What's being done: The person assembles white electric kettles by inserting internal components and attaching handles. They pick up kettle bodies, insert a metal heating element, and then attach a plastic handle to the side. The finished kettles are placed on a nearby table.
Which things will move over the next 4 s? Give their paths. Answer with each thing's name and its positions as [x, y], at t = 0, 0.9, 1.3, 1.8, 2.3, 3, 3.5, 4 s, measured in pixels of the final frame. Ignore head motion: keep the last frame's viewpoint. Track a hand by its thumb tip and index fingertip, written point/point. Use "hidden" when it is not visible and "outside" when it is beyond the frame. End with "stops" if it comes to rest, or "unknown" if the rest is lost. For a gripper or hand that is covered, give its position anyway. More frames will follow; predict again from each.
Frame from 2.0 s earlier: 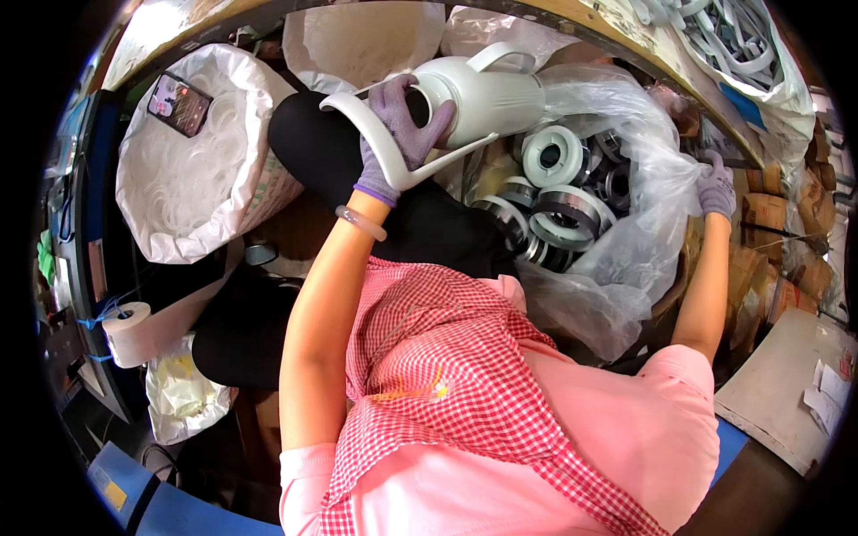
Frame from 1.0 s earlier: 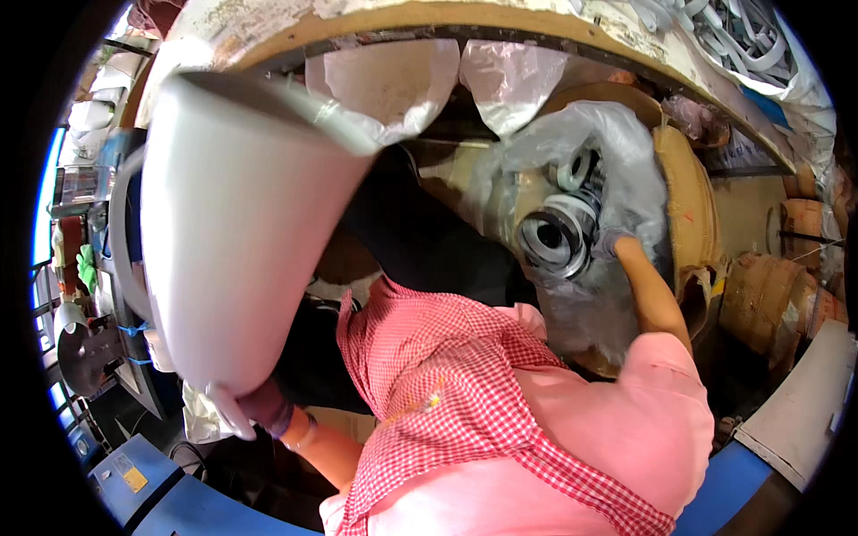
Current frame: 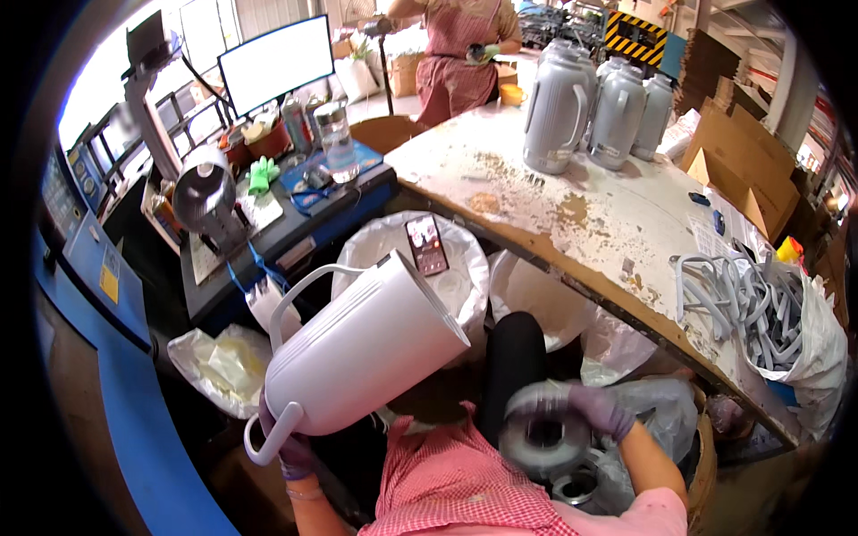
white kettle body: [359, 348] [400, 395] [384, 352] [382, 413] [630, 177] [597, 134] stops
round kettle base with metal band: [543, 431] [530, 352] [526, 317] [560, 278] [582, 251] [584, 182] stops
left hand: [277, 409]/[266, 385] [278, 429]/[265, 377] [278, 395]/[243, 356] [211, 425]/[275, 361] [445, 417]/[434, 354] [265, 453]/[252, 443] [273, 456]/[257, 452] [263, 443]/[238, 434]
right hand: [562, 390]/[546, 393] [530, 337]/[511, 340] [509, 367]/[512, 331] [478, 446]/[471, 421] [672, 232]/[652, 236] [475, 337]/[469, 328] [433, 378]/[451, 393] [440, 389]/[447, 389]

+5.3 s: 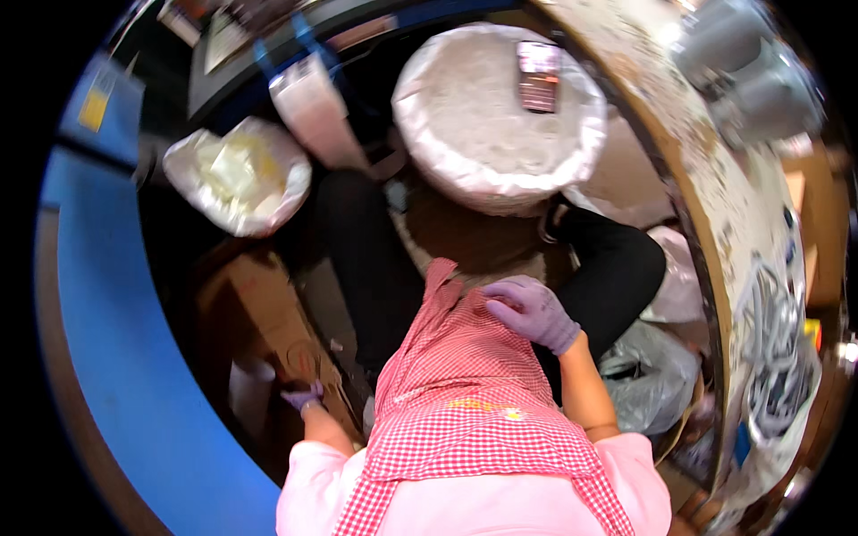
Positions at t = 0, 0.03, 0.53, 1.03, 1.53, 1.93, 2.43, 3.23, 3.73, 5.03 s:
white kettle body: [251, 389] [251, 389] [251, 389] [248, 365] [212, 351] [445, 412] [547, 370] [428, 239] [340, 209] [445, 270]
left hand: [279, 388]/[292, 383] [280, 388]/[292, 382] [279, 390]/[293, 384] [256, 341]/[254, 348] [249, 355]/[233, 343] [299, 271]/[349, 160] [574, 293]/[589, 217] [361, 264]/[370, 150] [408, 317]/[353, 211] [481, 274]/[445, 195]
right hand: [493, 306]/[492, 293] [494, 307]/[493, 293] [482, 287]/[475, 275] [459, 286]/[457, 275] [385, 242]/[363, 254] [538, 370]/[497, 261] [589, 269]/[591, 257] unknown

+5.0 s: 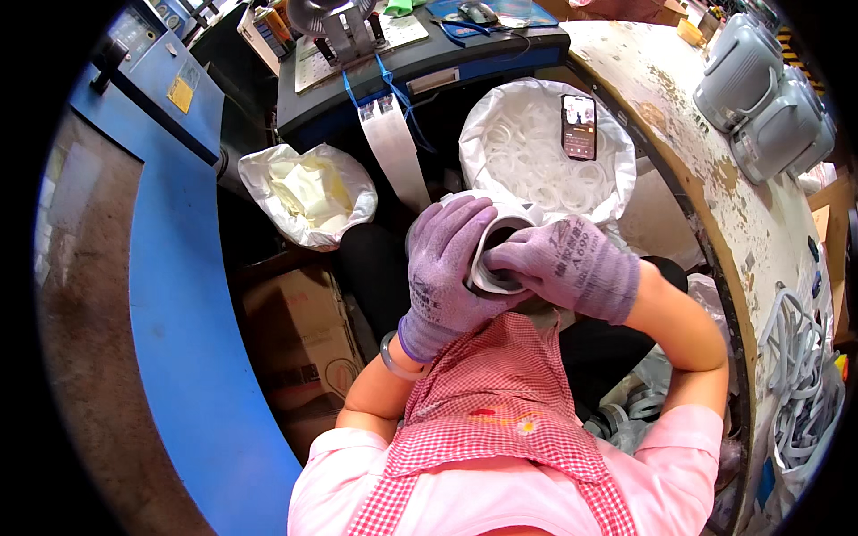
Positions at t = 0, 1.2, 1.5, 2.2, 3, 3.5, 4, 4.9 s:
white kettle body: [493, 255] [487, 213] [485, 211] [484, 209] [490, 209] [493, 209] [471, 171] [236, 186]
shiny label sticker: hidden hidden [387, 118] [538, 132] [503, 140] [532, 152] hidden hidden
left hand: [521, 280]/[495, 209] [473, 307]/[437, 261] [474, 307]/[437, 258] [477, 306]/[430, 265] unknown
right hand: [516, 278]/[496, 263] [421, 169]/[421, 159] [385, 130]/[372, 113] [565, 138]/[561, 146] [527, 142]/[531, 151] [510, 125]/[528, 133] [594, 155]/[582, 134] outside

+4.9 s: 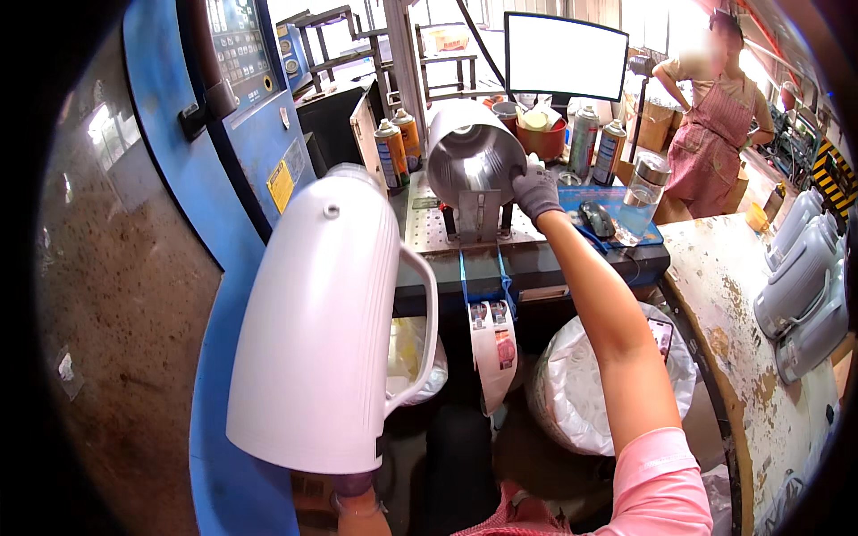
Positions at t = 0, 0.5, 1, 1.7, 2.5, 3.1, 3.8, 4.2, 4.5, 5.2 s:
white kettle body: [319, 328] [516, 424] [559, 523] [573, 532] outside outside outside [629, 529] [575, 498] [552, 452]
U-shaped plastic carry handle: hidden hidden hidden [803, 400] [612, 471] [625, 475] [648, 485] outside outside [411, 487]
left hand: [373, 418]/[355, 398] [390, 498]/[402, 422] [508, 521]/[520, 423] outside/[543, 503] outside outside/[571, 533] [561, 529]/[567, 519] outside/[615, 500] [509, 523]/[526, 477] [478, 454]/[472, 415]
right hand: [516, 165]/[521, 157] [561, 450]/[545, 374] [768, 477]/[777, 472] [779, 455]/[779, 451] [639, 487]/[614, 505] [671, 505]/[648, 526] [671, 528]/[641, 535] outside outside outside

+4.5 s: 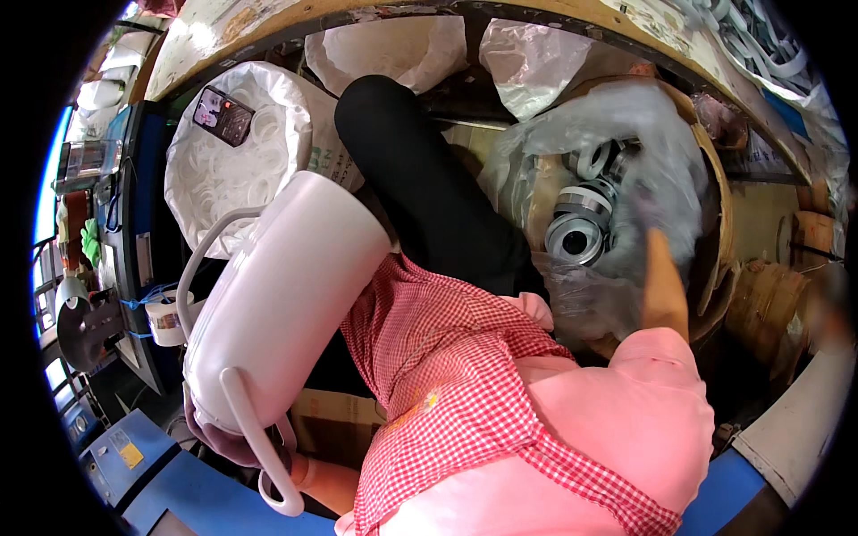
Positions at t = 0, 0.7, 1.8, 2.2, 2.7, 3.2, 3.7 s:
white kettle body: [284, 301] [282, 268] [310, 301] [278, 351] [224, 359] [244, 367] outside
round kettle base with metal band: [574, 241] [574, 240] [170, 452] [303, 257] [272, 224] [302, 516] [297, 154]
U-shaped plastic carry handle: [268, 469] [268, 435] [263, 396] [237, 490] [196, 524] [185, 469] [234, 6]
clear plastic bag of kettle bases: [603, 208] [615, 224] stops
left hand: [234, 432]/[193, 410] [240, 376]/[213, 369] [279, 346]/[256, 325] [223, 445]/[192, 420] [208, 500]/[171, 485] [144, 416]/[153, 376] [308, 331]/[197, 261]
right hand: [628, 192]/[634, 184] [575, 242]/[583, 248] [414, 268]/[368, 200] [399, 134]/[377, 151] [319, 182]/[327, 186] [343, 309]/[305, 279] unknown

